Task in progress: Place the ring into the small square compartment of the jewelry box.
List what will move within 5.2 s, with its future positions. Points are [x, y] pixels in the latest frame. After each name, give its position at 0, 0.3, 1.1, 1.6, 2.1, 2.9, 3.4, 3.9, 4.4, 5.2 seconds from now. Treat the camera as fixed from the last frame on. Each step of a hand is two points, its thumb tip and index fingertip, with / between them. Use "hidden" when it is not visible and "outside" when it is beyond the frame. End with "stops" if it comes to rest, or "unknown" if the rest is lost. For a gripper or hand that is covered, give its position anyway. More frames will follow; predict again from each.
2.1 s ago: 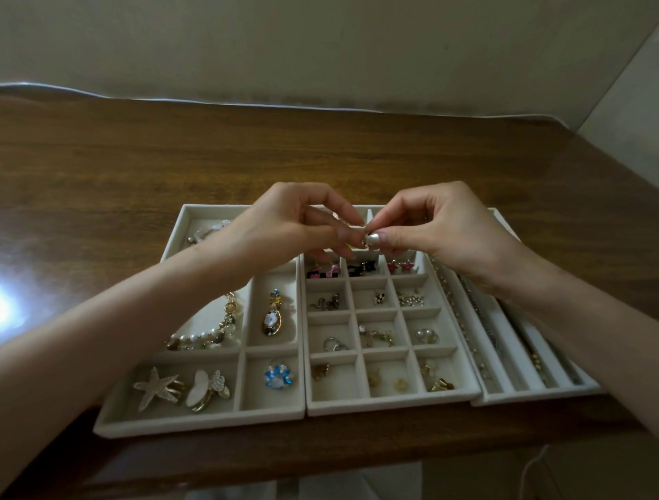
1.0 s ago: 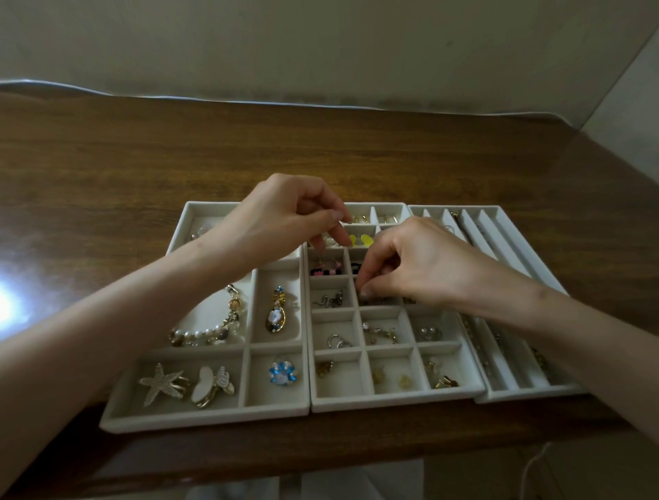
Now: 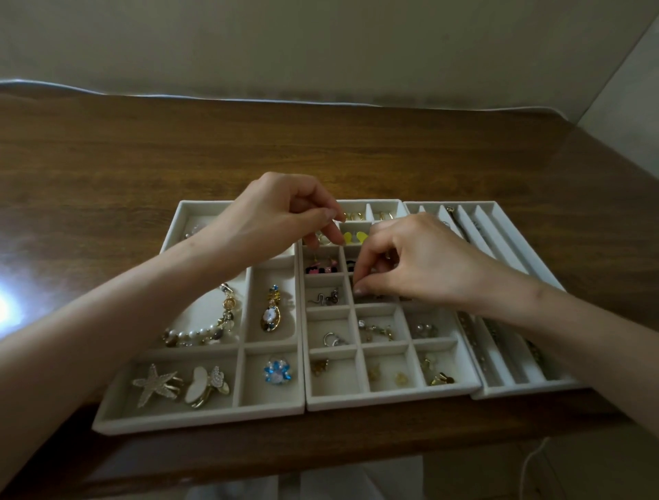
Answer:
silver earring with purple stone: [331, 298] [331, 298] [331, 298] [331, 298] [324, 298] [333, 294] [353, 261] [340, 253] [330, 274] [333, 295]
left hand: [337, 214]/[342, 218] [337, 213]/[344, 218] [337, 215]/[345, 223] [329, 203]/[336, 215] [319, 196]/[327, 207] [339, 288]/[341, 282] [360, 278]/[348, 252] [336, 266]/[334, 250] [322, 285]/[335, 270] [326, 299]/[338, 297]
right hand: [347, 290]/[349, 284] [354, 282]/[351, 278] [358, 287]/[354, 284] [330, 289]/[321, 284] [316, 295]/[321, 290] [360, 262]/[366, 256] [364, 259]/[354, 237] [346, 266]/[341, 248] [346, 283]/[336, 274] [374, 227]/[365, 221]

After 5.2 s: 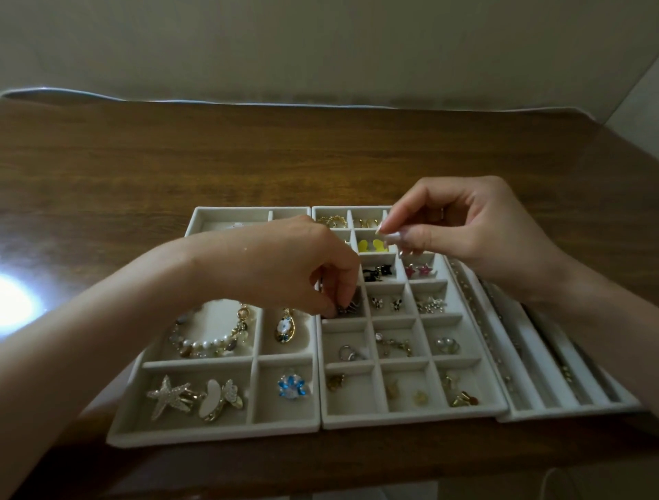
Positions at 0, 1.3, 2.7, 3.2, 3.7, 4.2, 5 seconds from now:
left hand: [342, 310]/[354, 309] [322, 288]/[362, 309] [308, 213]/[329, 227] [308, 221]/[330, 234] [309, 227]/[333, 246] [310, 223]/[334, 242] [304, 318]/[342, 342]
right hand: [393, 237]/[383, 232] [369, 292]/[337, 309] [321, 315]/[335, 310] [353, 283]/[348, 285] [336, 318]/[333, 310] [341, 357]/[334, 360] [372, 341]/[347, 365]

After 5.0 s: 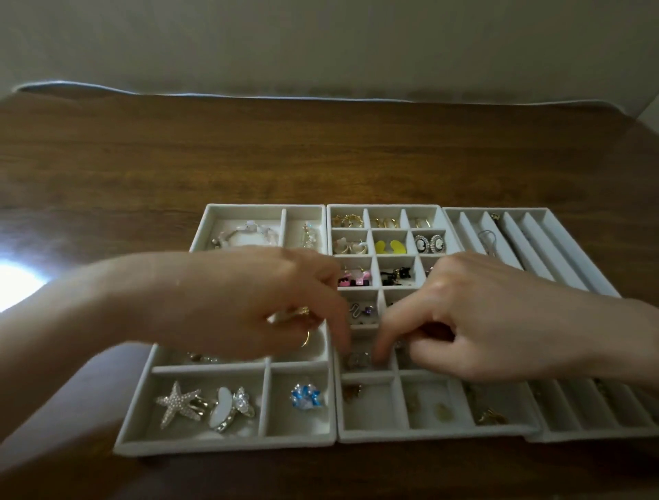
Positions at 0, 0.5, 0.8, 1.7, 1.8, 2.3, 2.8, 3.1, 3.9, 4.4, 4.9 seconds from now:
silver hoop ring: [364, 360] [363, 356] [365, 359] [372, 350] stops
left hand: [321, 325]/[360, 351] [312, 334]/[360, 356] [312, 334]/[357, 355] [322, 335]/[366, 352] [327, 337]/[369, 353] [377, 333]/[387, 337] [395, 322]/[399, 328] [389, 318]/[392, 326] [384, 316]/[392, 324] [388, 318]/[395, 328] [385, 318]/[395, 329]
right hand: [393, 351]/[365, 375] [397, 350]/[360, 374] [388, 348]/[365, 371] [386, 338]/[364, 359] [396, 327]/[369, 352] [421, 364]/[413, 355] [394, 355]/[392, 334] [396, 351]/[381, 337] [413, 371]/[403, 360] [431, 355]/[413, 353] [409, 354]/[402, 346]

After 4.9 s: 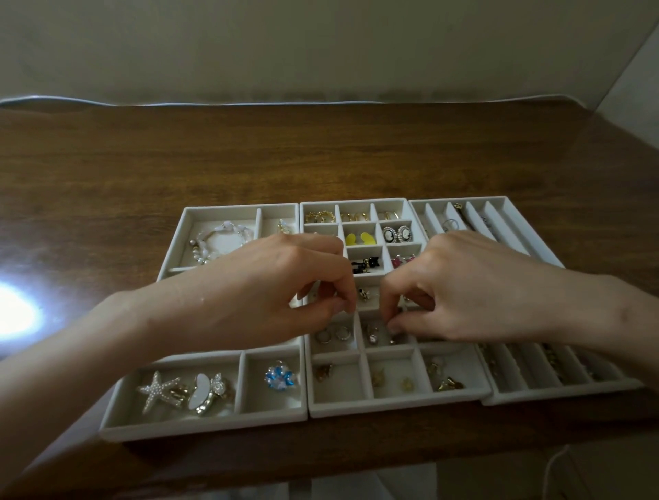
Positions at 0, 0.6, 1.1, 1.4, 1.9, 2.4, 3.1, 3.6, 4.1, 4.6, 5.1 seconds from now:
left hand: [348, 300]/[359, 311] [348, 301]/[358, 311] [339, 318]/[379, 328] [343, 325]/[392, 336] [344, 327]/[393, 338] [342, 331]/[390, 341] [351, 318]/[391, 325] [390, 254]/[414, 260] [390, 298]/[430, 319] [385, 300]/[420, 324] [392, 293]/[424, 312]
right hand: [374, 333]/[368, 328] [373, 335]/[362, 322] [382, 325]/[377, 328] [384, 331]/[370, 330] [385, 332]/[385, 326] [391, 318]/[384, 318] [430, 310]/[418, 312] [407, 323]/[392, 312] [458, 314]/[428, 335] [462, 315]/[436, 339] [463, 308]/[434, 334]

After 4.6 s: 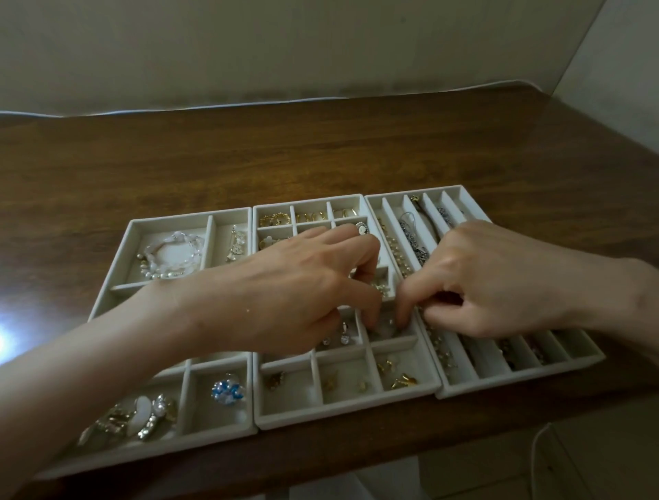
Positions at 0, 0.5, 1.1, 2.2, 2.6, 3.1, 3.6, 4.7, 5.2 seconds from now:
gold ring-shaped jewelry piece: [404, 381] [404, 381] [404, 381] [396, 381] [428, 319] [438, 320] [432, 318] [443, 296] [440, 298]
left hand: [335, 301]/[374, 323] [339, 295]/[376, 309] [336, 298]/[375, 312] [349, 313]/[373, 326] [378, 345]/[397, 350] [381, 358]/[412, 366] [403, 374]/[400, 368] unknown
right hand: [411, 311]/[390, 336] [409, 303]/[387, 332] [411, 305]/[392, 332] [402, 391]/[389, 396] [436, 325]/[421, 319] [449, 321]/[433, 319] [441, 321]/[426, 316] [453, 298]/[437, 296] [453, 299]/[432, 298]

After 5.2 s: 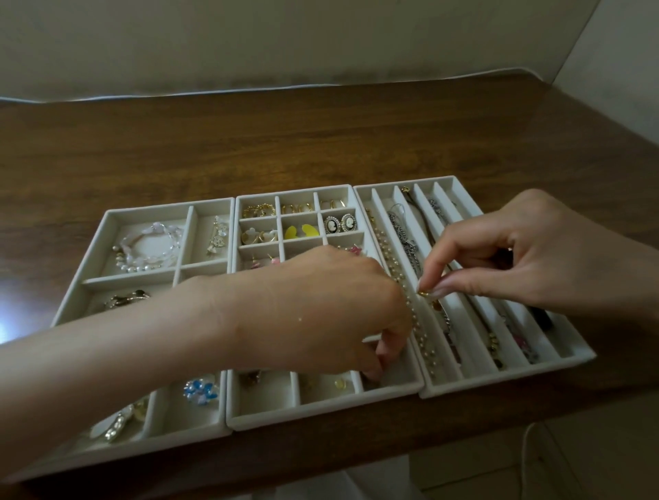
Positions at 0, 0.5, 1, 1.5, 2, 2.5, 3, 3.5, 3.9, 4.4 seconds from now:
gold ring-shaped jewelry piece: [424, 294] [429, 291] [413, 304] [383, 274] [387, 277] [393, 281] [384, 290] [380, 290] [379, 291] [377, 330]
left hand: [395, 371]/[400, 352] [382, 345]/[401, 363] [373, 313]/[387, 337] [372, 295]/[383, 258] [387, 290]/[379, 260] [379, 306]/[385, 268] [378, 315]/[380, 283] [373, 321]/[374, 284] [371, 320]/[372, 284] [370, 329]/[374, 312]
right hand: [436, 296]/[417, 294] [439, 295]/[422, 294] [415, 318]/[406, 304] [386, 274]/[379, 265] [391, 285]/[365, 264] [395, 299]/[389, 273] [389, 301]/[375, 277] [391, 303]/[375, 273] [387, 303]/[377, 288] [382, 341]/[383, 330]

